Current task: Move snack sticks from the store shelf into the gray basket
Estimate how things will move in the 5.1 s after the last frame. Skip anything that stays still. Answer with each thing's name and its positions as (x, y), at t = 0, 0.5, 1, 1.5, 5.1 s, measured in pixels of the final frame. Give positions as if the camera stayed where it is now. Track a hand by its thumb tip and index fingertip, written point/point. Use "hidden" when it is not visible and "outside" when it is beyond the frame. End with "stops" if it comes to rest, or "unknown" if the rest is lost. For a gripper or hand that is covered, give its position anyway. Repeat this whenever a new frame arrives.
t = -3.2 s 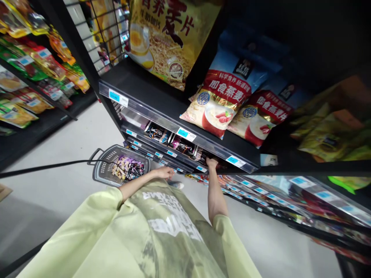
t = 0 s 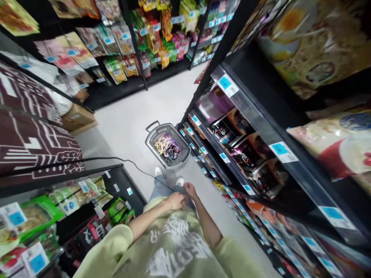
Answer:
bunch of black and blue snack sticks: hidden hidden (173, 148) (172, 152) (213, 195)
left hand: (186, 202)/(187, 202) (163, 173)/(167, 173) (169, 159)/(169, 159) (169, 159)/(169, 159) (211, 199)/(210, 190)

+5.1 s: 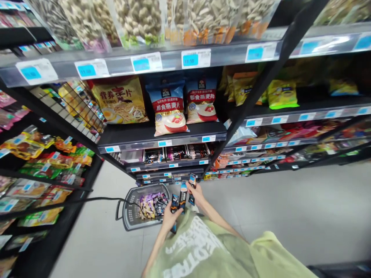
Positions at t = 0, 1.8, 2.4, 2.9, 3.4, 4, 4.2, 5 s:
bunch of black and blue snack sticks: (179, 203) hidden (197, 184) (202, 194) (192, 195) (191, 195) (194, 192) (193, 197)
black and blue snack stick: (192, 188) hidden (227, 170) (217, 178) (203, 191) (212, 191) (212, 193) (211, 184)

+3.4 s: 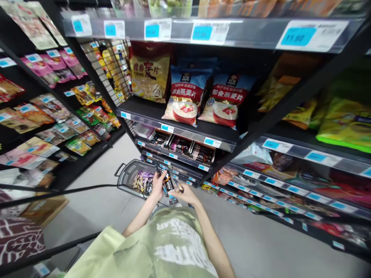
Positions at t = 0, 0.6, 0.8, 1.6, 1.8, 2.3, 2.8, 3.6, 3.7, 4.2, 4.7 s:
bunch of black and blue snack sticks: (166, 182) (168, 184) (171, 183) (169, 186) (172, 186) (156, 179) (161, 175) (152, 178) (148, 177) (134, 173) (115, 176)
black and blue snack stick: (178, 185) (187, 190) (185, 192) (191, 185) (192, 185) (192, 184) (189, 191) (177, 182) (170, 186) (139, 182) (135, 178)
left hand: (167, 171)/(164, 172) (163, 184)/(170, 180) (166, 184)/(171, 183) (165, 193)/(164, 189) (171, 194)/(169, 194) (169, 186)/(167, 186) (168, 182)/(169, 181) (153, 176)/(159, 181) (150, 174)/(156, 179) (136, 173)/(140, 176) (119, 180)/(119, 182)
right hand: (172, 194)/(175, 191) (178, 185)/(179, 184) (174, 189)/(178, 189) (184, 178)/(186, 179) (185, 177)/(188, 180) (190, 175)/(191, 177) (193, 185)/(186, 187) (172, 174)/(173, 176) (160, 177)/(163, 180) (134, 182)/(138, 185) (130, 172)/(135, 176)

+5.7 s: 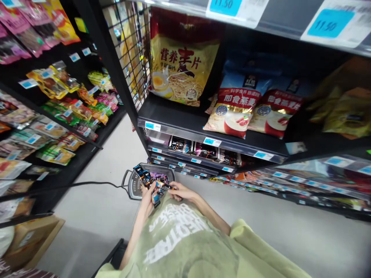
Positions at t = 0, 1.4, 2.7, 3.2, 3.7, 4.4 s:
bunch of black and blue snack sticks: (147, 181) (156, 179) (144, 184) (147, 184) (150, 184) (155, 178)
black and blue snack stick: (164, 188) (178, 170) hidden hidden hidden hidden
left hand: (157, 181)/(153, 184) (166, 183)/(162, 186) (156, 185)/(153, 190) (158, 184)/(155, 188) (157, 185)/(158, 189) (161, 180)/(162, 181)
right hand: (167, 192)/(168, 190) (177, 168)/(177, 170) (176, 141)/(176, 140) unknown

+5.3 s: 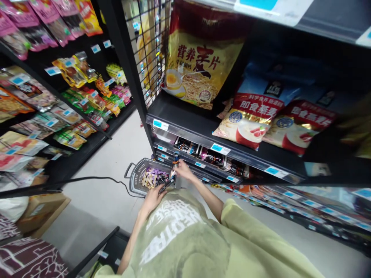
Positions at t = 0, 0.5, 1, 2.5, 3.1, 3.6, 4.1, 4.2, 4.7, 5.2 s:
bunch of black and blue snack sticks: (165, 186) (158, 195) (160, 189) hidden hidden hidden hidden hidden hidden hidden
black and blue snack stick: hidden hidden hidden (186, 205) (240, 231) (245, 235) (238, 216) (234, 213) (238, 218) (234, 221)
left hand: (167, 192)/(167, 186) (159, 198)/(162, 193) (159, 196)/(160, 189) (175, 202)/(172, 197) (218, 198)/(217, 186) (216, 168)/(217, 156) (218, 184)/(222, 175) (222, 208)/(226, 200) (230, 218)/(223, 205) (229, 224)/(228, 221)
right hand: (173, 166)/(175, 162) (187, 142)/(186, 141) (186, 145)/(185, 142) (200, 206)/(198, 213) (256, 237)/(245, 237) (259, 246)/(250, 248) (252, 224)/(243, 226) (252, 220)/(242, 225) (256, 225)/(251, 228) (245, 222)/(242, 219)

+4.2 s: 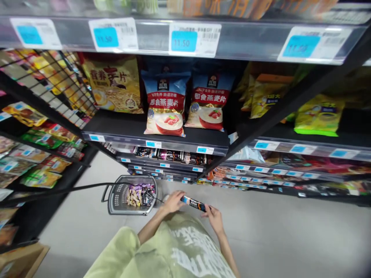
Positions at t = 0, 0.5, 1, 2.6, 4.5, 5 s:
black and blue snack stick: (194, 203) (189, 207) (189, 212) (143, 154) hidden hidden
left hand: (184, 203)/(187, 194) (181, 210)/(179, 198) (184, 216)/(184, 213) (150, 154)/(151, 151) (143, 274)/(145, 274) outside
right hand: (205, 205)/(202, 213) (202, 208)/(204, 213) (196, 208)/(198, 207) (169, 199)/(173, 200) unknown

